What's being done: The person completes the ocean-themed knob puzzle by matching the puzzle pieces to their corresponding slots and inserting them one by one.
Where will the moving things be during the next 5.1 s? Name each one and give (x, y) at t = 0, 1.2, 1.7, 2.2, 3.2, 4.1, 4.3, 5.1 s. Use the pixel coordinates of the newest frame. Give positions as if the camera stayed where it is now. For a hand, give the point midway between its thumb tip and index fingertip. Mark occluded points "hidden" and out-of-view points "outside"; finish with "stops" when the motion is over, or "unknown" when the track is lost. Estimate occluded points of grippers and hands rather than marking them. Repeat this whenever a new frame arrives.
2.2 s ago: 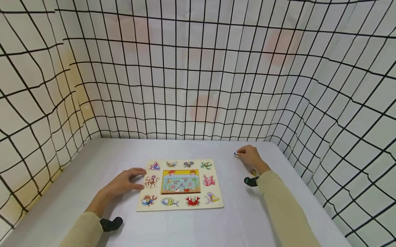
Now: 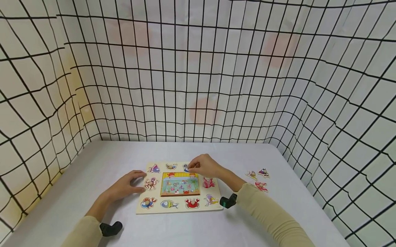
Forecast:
blue fish puzzle piece: (188, 170) (173, 183) (168, 196) (166, 201) (166, 204) (169, 204) stops
right hand: (191, 170) (178, 183) (172, 196) (168, 201) (167, 205) (175, 195) (177, 193) (187, 183)

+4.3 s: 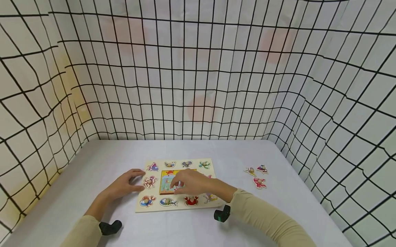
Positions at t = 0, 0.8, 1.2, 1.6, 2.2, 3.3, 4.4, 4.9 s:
right hand: (175, 191) (185, 181) (190, 178) (195, 177) (203, 171) (216, 162) (229, 159) (236, 160)

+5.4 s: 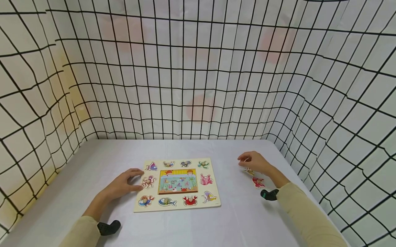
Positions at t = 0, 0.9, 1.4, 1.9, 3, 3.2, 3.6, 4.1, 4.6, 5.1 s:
yellow sea creature puzzle piece: (249, 171) (249, 171) (249, 171) (248, 169) (239, 167) (236, 167) (230, 168) (221, 172) (214, 180) (209, 191)
right hand: (241, 161) (249, 167) (251, 171) (250, 167) (241, 165) (238, 166) (233, 167) (224, 172) (217, 179) (213, 189)

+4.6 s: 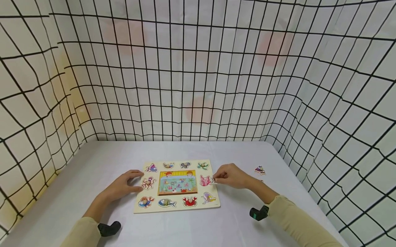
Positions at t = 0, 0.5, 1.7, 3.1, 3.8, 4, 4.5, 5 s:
yellow sea creature puzzle piece: (213, 181) (209, 191) (207, 199) stops
right hand: (217, 179) (212, 190) (209, 199) (222, 189) (242, 181) (247, 180) (257, 179) (256, 182)

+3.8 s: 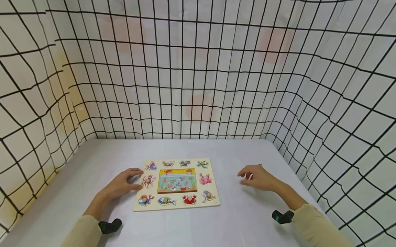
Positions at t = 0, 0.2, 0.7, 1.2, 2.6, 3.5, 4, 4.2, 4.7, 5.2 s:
pinkish-red sea creature puzzle piece: (257, 181) (257, 181) (257, 181) (255, 180) (241, 176) (225, 177) (208, 179) (206, 179) stops
right hand: (241, 179) (246, 179) (257, 178) (256, 180) (242, 174) (224, 175) (209, 178) (207, 178) stops

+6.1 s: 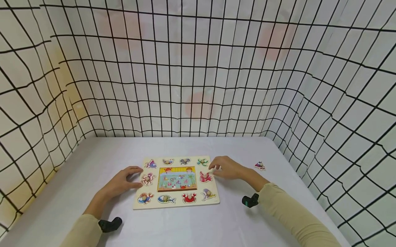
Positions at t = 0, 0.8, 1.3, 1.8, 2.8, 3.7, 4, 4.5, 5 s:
purple striped fish puzzle piece: (260, 165) (260, 165) (260, 165) (260, 165) (259, 165) (238, 159) (231, 158) (218, 158) (206, 157)
right hand: (214, 171) (237, 162) (245, 160) (258, 159) (261, 165) (241, 158) (234, 157) (221, 158) (209, 157)

